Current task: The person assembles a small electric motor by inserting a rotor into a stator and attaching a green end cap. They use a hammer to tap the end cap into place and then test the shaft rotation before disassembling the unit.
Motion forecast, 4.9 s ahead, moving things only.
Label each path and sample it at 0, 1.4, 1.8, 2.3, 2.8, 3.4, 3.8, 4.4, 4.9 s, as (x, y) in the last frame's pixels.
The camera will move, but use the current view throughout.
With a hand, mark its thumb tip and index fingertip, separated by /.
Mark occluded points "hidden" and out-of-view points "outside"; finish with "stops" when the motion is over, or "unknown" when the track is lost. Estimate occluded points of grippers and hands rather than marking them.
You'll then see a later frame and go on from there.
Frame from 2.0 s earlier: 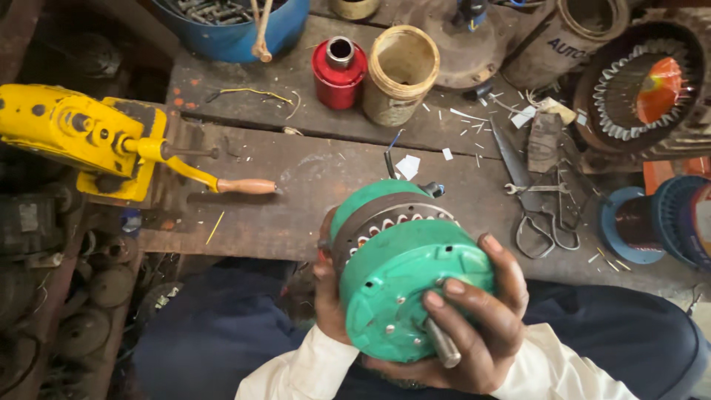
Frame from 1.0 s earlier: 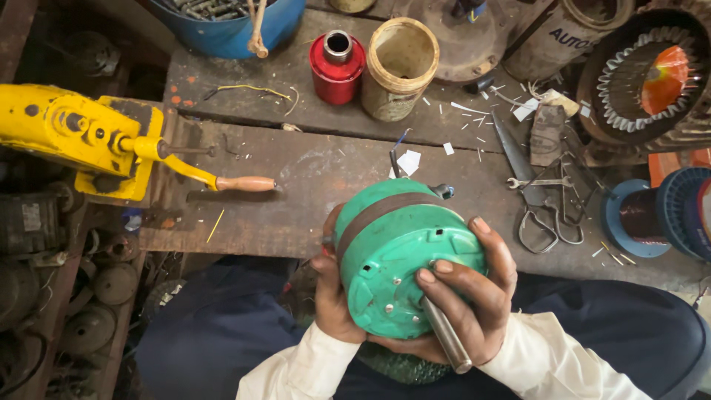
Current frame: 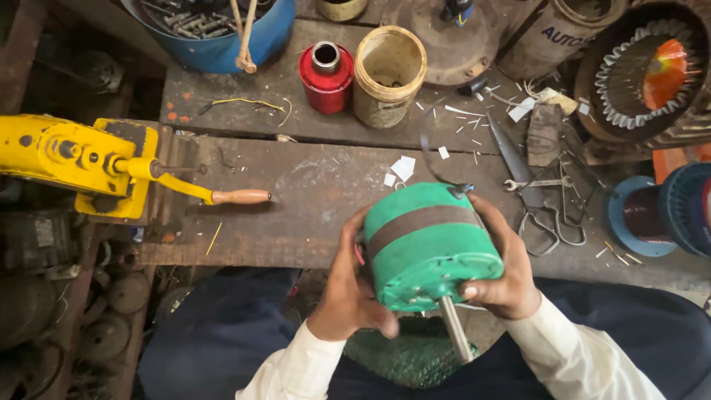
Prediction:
green motor body with stator and shaft: (420, 222) (406, 231) (405, 229) (409, 231) (408, 231) (406, 226) stops
green motor end cap: (435, 269) (421, 256) (429, 253) (433, 254) (434, 254) (432, 247) stops
left hand: (393, 331)/(371, 203) (421, 272)/(381, 199) (427, 268)/(378, 203) (432, 266)/(381, 204) (421, 275)/(382, 206) (423, 265)/(380, 199) stops
right hand: (467, 292)/(463, 198) (435, 262)/(450, 198) (437, 287)/(443, 269) (439, 280)/(436, 271) (440, 266)/(435, 293) (443, 261)/(434, 284) (441, 256)/(435, 283) (438, 266)/(432, 267) (429, 277)/(441, 260)

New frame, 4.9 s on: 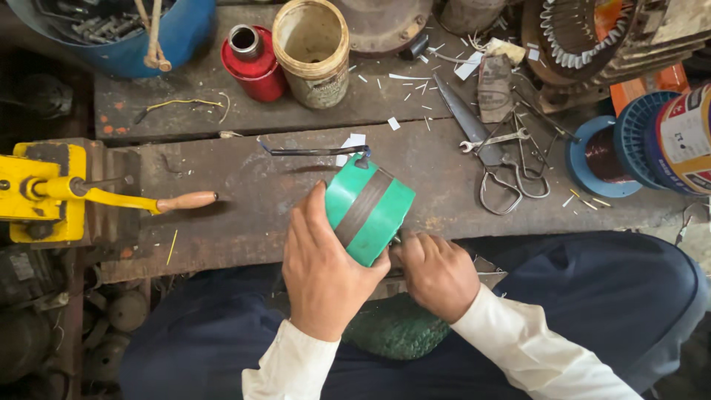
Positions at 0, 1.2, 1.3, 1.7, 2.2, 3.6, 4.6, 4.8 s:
green motor body with stator and shaft: (360, 206) (361, 204) (360, 205) (361, 203) (361, 202) (354, 198) (326, 202) (316, 184)
green motor end cap: (382, 223) (386, 219) (384, 219) (385, 217) (385, 218) (378, 211) (371, 221) (352, 210)
left hand: (381, 243)/(320, 181) (388, 239)/(322, 179) (387, 238)/(323, 179) (388, 239)/(323, 177) (391, 235)/(324, 175) (387, 248)/(314, 169) (359, 242)/(315, 183) (333, 227)/(303, 177)
right hand: (399, 255)/(407, 235) (408, 236)/(417, 264) (401, 236)/(425, 259) (407, 244)/(399, 229) (403, 244)/(414, 242) (404, 231)/(392, 221) (392, 253)/(405, 230) (370, 270)/(396, 203)

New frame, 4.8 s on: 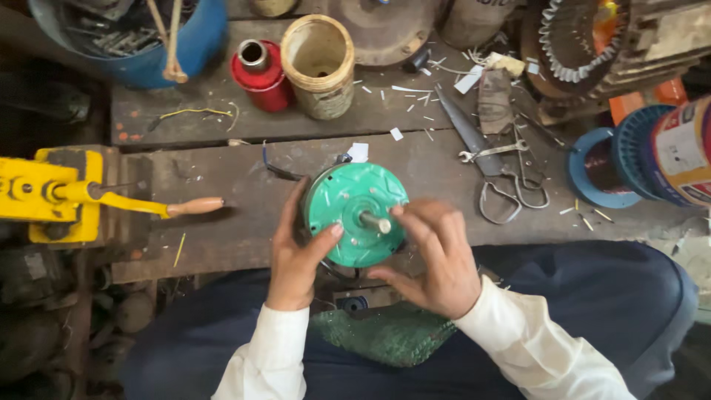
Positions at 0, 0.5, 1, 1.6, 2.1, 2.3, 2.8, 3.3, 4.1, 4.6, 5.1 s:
green motor body with stator and shaft: (322, 189) (322, 203) (319, 209) (319, 211) (324, 212) (318, 212) (319, 215) (355, 197) (364, 194) stops
green motor end cap: (357, 214) (353, 208) (355, 210) (355, 211) (356, 210) (354, 212) (354, 217) (378, 249) (385, 251) stops
left hand: (338, 230)/(310, 182) (367, 261)/(308, 173) (372, 256)/(307, 185) (372, 252)/(309, 184) (372, 251)/(311, 182) (372, 254)/(310, 183) (359, 254)/(318, 178) (360, 259)/(337, 189) (357, 258)/(340, 188) (355, 255)/(338, 190) (355, 263)/(341, 193)
right hand: (373, 274)/(399, 208) (372, 260)/(339, 177) (359, 262)/(381, 165) (355, 269)/(373, 159) (356, 263)/(352, 166) (356, 264)/(380, 158) (365, 266)/(340, 187) (356, 294)/(378, 244) (354, 293)/(391, 249) stops

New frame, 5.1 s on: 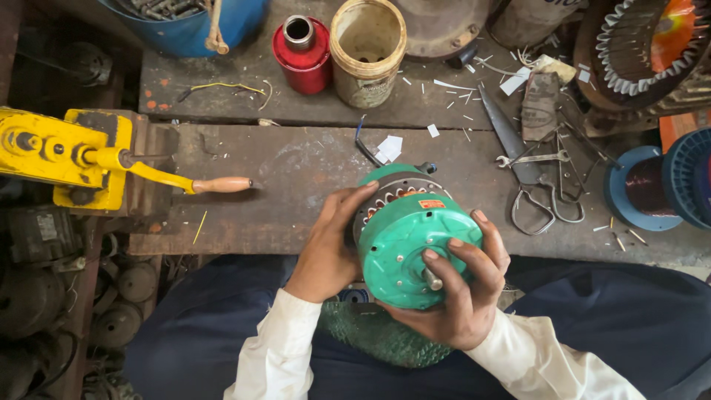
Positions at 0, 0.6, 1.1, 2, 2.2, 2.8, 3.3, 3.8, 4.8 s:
green motor body with stator and shaft: (396, 189) (395, 181) (395, 180) (393, 180) (401, 188) (414, 228) (401, 243) (384, 203) (387, 198)
green motor end cap: (420, 252) (413, 233) (412, 230) (408, 232) (413, 236) (424, 266) (414, 271) (408, 221) (412, 216)
left hand: (378, 259)/(372, 185) (378, 250)/(373, 185) (380, 256)/(374, 184) (387, 257)/(369, 190) (390, 265)/(377, 197) (403, 294)/(393, 223) (399, 284)/(373, 209) (402, 244)/(352, 177) (408, 241)/(356, 172)
right hand: (378, 286)/(430, 252) (383, 272)/(424, 230) (380, 277)/(420, 229) (400, 295)/(417, 242) (477, 216)/(469, 183) (481, 219)/(466, 187) (460, 227)/(447, 179) (430, 246)/(436, 228) (429, 242)/(419, 244)

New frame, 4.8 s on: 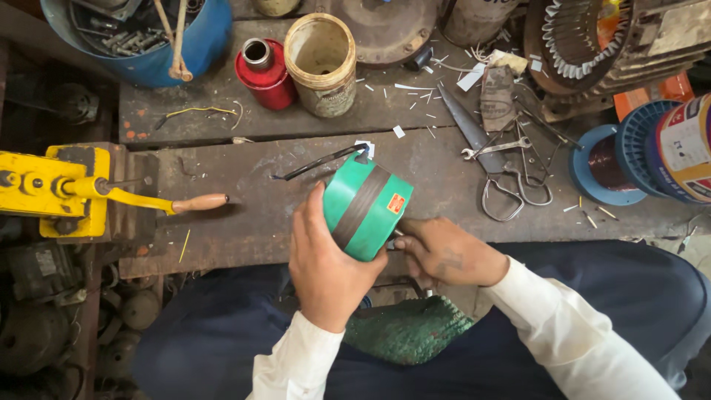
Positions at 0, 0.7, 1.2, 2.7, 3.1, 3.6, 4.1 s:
green motor body with stator and shaft: (358, 204) (357, 201) (360, 197) (295, 196) (289, 201) (247, 225) (272, 239)
green motor end cap: (380, 219) (382, 217) (384, 208) (306, 225) (301, 225) (300, 235) (325, 258)
red-tipped hammer with black grip: hidden hidden hidden hidden (547, 348) (468, 279) (436, 252)
left hand: (381, 244)/(319, 182) (385, 231)/(321, 178) (391, 224)/(320, 173) (275, 256)/(278, 215) (273, 259)/(264, 216) (286, 263)/(253, 217) (314, 280)/(270, 217)
right hand: (405, 243)/(397, 246) (412, 240)/(413, 232) (469, 252)/(466, 251) outside/(496, 387) (448, 367)/(437, 345) (445, 315)/(442, 298) (439, 284)/(445, 269)

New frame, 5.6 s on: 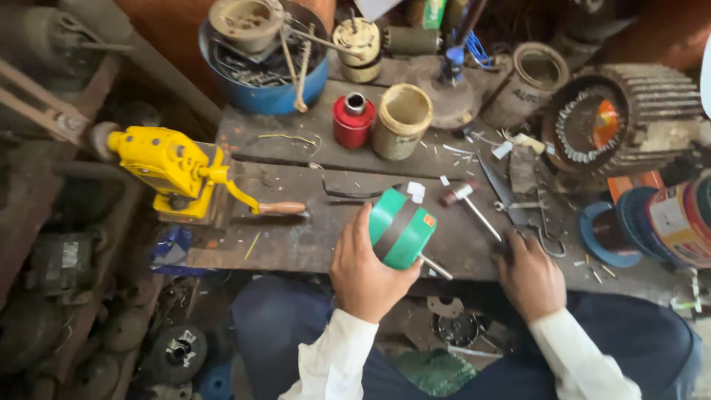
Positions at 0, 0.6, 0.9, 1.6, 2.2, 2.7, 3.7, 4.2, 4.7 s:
green motor body with stator and shaft: (392, 226) (396, 220) (397, 223) (399, 212) (403, 211) stops
green motor end cap: (411, 240) (415, 233) (417, 231) (424, 218) stops
red-tipped hammer with black grip: (494, 231) (487, 211) stops
left hand: (414, 254)/(367, 200) (413, 256)/(370, 191) (412, 255)/(372, 190) (425, 254)/(377, 186) (426, 246)/(378, 183) (427, 242)/(379, 181) (426, 244)/(380, 181) (422, 247)/(380, 182) (425, 244)/(374, 188)
right hand: (496, 258)/(510, 232) (433, 264)/(435, 247) (432, 264)/(431, 256) (438, 247)/(434, 242) (440, 245)/(440, 227) (435, 238)/(435, 257) (435, 236)/(435, 258) (438, 252)/(437, 248) (479, 247)/(496, 220)

